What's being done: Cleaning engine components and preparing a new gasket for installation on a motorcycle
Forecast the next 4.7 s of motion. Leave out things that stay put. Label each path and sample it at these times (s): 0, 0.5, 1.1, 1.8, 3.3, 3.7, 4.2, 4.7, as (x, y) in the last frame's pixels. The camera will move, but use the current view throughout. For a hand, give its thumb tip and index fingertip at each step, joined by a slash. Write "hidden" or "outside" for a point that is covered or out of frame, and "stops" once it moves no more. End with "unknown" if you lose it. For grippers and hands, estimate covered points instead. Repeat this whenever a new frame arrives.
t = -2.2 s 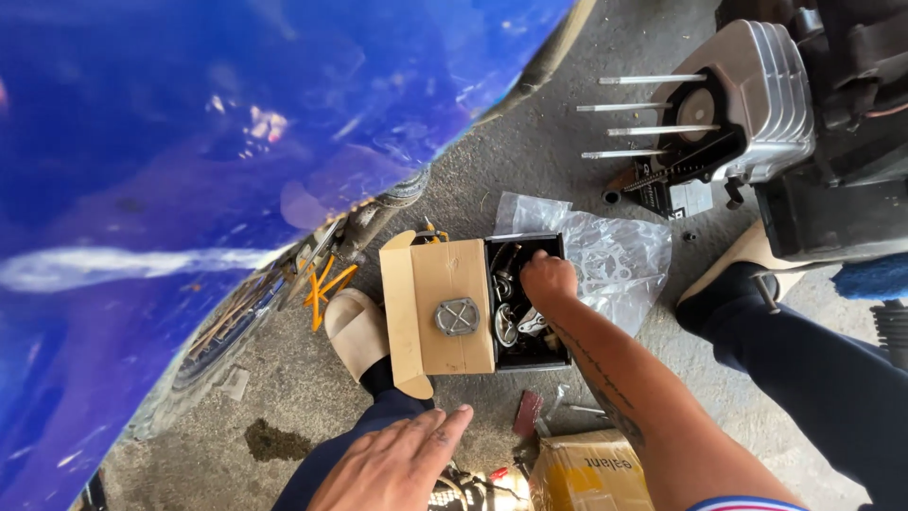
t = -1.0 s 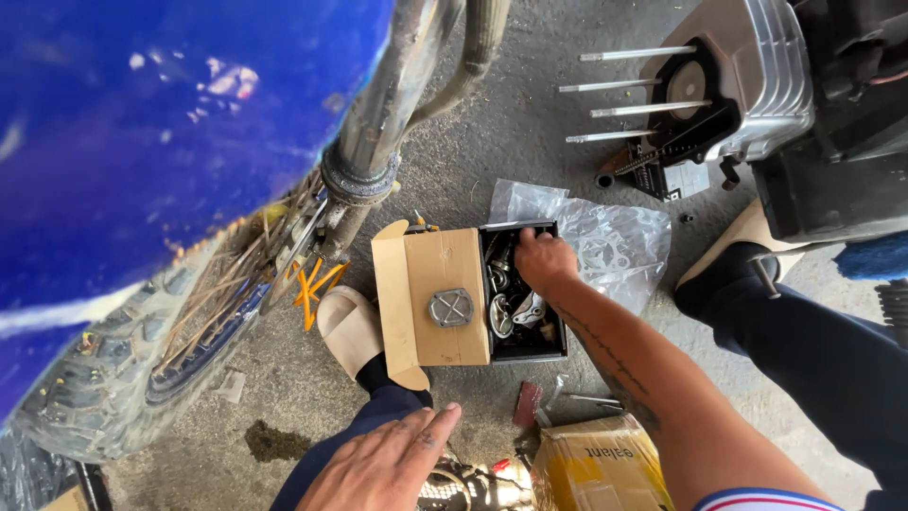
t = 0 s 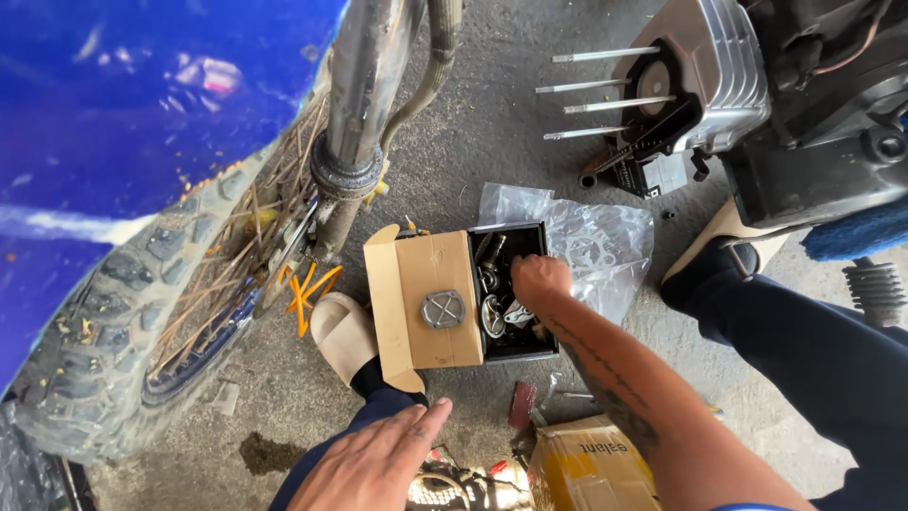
small black round roller: hidden (517, 283) (631, 386) (570, 379) (480, 381) (474, 380) (469, 395) (483, 382)
round grey metal cover: (491, 317) (491, 317) hidden hidden (500, 307) (529, 318) (514, 331) (514, 331)
left hand: (419, 478)/(440, 401) (468, 486)/(444, 377) (621, 423)/(628, 393) (560, 400)/(554, 377) (467, 400)/(464, 380) (462, 401)/(459, 383) (464, 398)/(466, 382) (474, 384)/(479, 367)
right hand: (526, 271)/(528, 273) (532, 295)/(532, 280) (634, 401)/(645, 368) (586, 355)/(581, 345) (517, 361)/(498, 321) (543, 338)/(543, 327) (537, 323)/(545, 312) (542, 368)/(544, 365)

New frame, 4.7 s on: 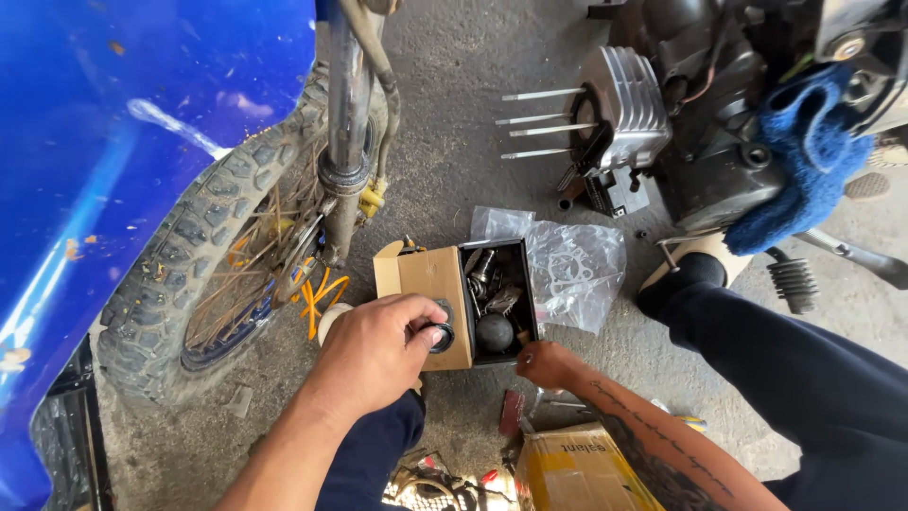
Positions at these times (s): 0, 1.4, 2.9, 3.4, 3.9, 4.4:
small black round roller: (438, 338) (480, 282) (484, 274) (473, 357) (443, 381) (416, 398)
left hand: (431, 338)/(436, 327) (463, 296)/(472, 277) (469, 287)/(473, 265) (465, 361)/(461, 346) (433, 381)/(436, 369) (402, 398)/(417, 378)
right hand: (521, 369)/(525, 368) (599, 373)/(582, 365) (590, 368)/(587, 370) (591, 347)/(591, 347) (555, 378)/(554, 374) (496, 342)/(504, 320)

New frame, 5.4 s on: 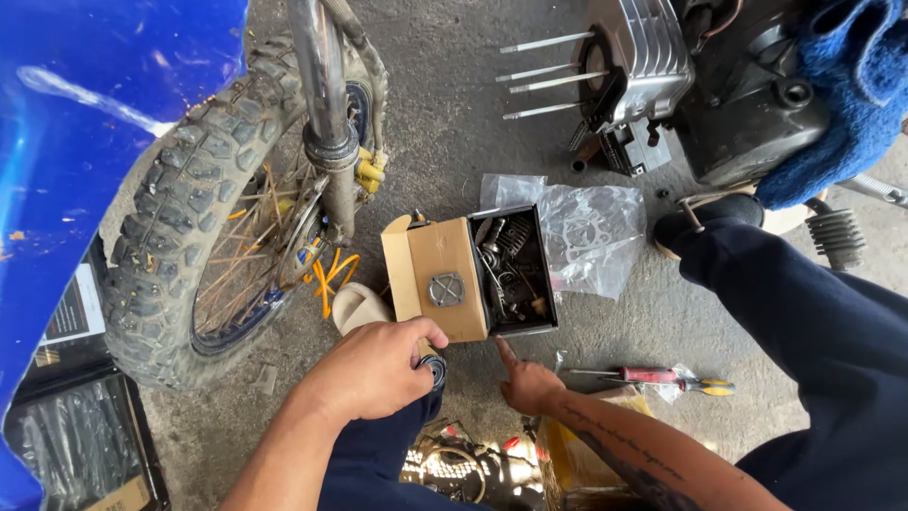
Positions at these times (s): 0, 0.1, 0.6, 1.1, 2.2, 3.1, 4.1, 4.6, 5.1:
small black round roller: (431, 372) (433, 373) (442, 358) (554, 362) (609, 370) (594, 360) (648, 298) (657, 129) (639, 147)
left hand: (416, 373)/(436, 351) (416, 373)/(436, 351) (430, 358)/(443, 341) (536, 377)/(551, 348) (454, 366)/(442, 323) (447, 376)/(434, 324) (457, 347)/(443, 301) (547, 243)/(522, 211) (631, 182)/(624, 143)
right hand: (503, 384)/(505, 334) (506, 385)/(507, 334) (518, 361)/(517, 352) (557, 377)/(560, 390) (620, 369)/(628, 364) (608, 360)/(610, 356) (687, 296)/(669, 291) (687, 141)/(667, 137) (670, 151)/(655, 145)

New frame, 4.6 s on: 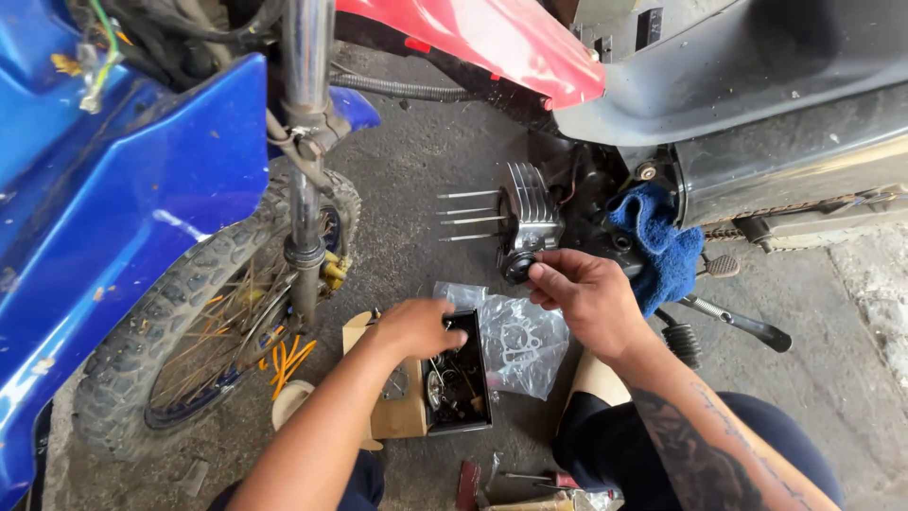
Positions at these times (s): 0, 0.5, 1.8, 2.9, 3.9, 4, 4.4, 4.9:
small black round roller: (519, 265) (518, 276) (457, 339) (461, 386) (480, 369) stops
left hand: (463, 344)/(449, 318) (510, 299)/(510, 272) (441, 348)/(452, 324) (444, 395)/(456, 379) (468, 392)/(465, 377) (463, 384)/(464, 367) (457, 380)/(461, 359) (463, 388)/(469, 364)
right hand: (536, 275)/(528, 271) (536, 280)/(530, 275) (475, 357)/(474, 351) (478, 406)/(475, 386) (502, 384)/(495, 365) (502, 382)/(496, 364) (500, 387)/(498, 368) (492, 390)/(492, 382)

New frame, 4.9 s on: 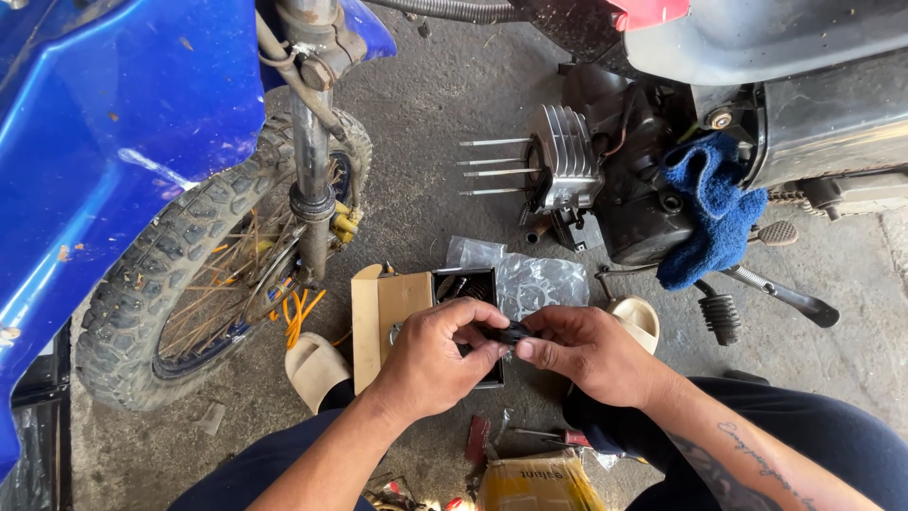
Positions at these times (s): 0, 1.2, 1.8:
small black round roller: (506, 334) (535, 385) (543, 411)
left hand: (496, 350)/(503, 325) (468, 315)/(476, 301) (469, 312)/(464, 311)
right hand: (526, 353)/(523, 343) (523, 399)/(535, 373) (540, 425)/(558, 409)

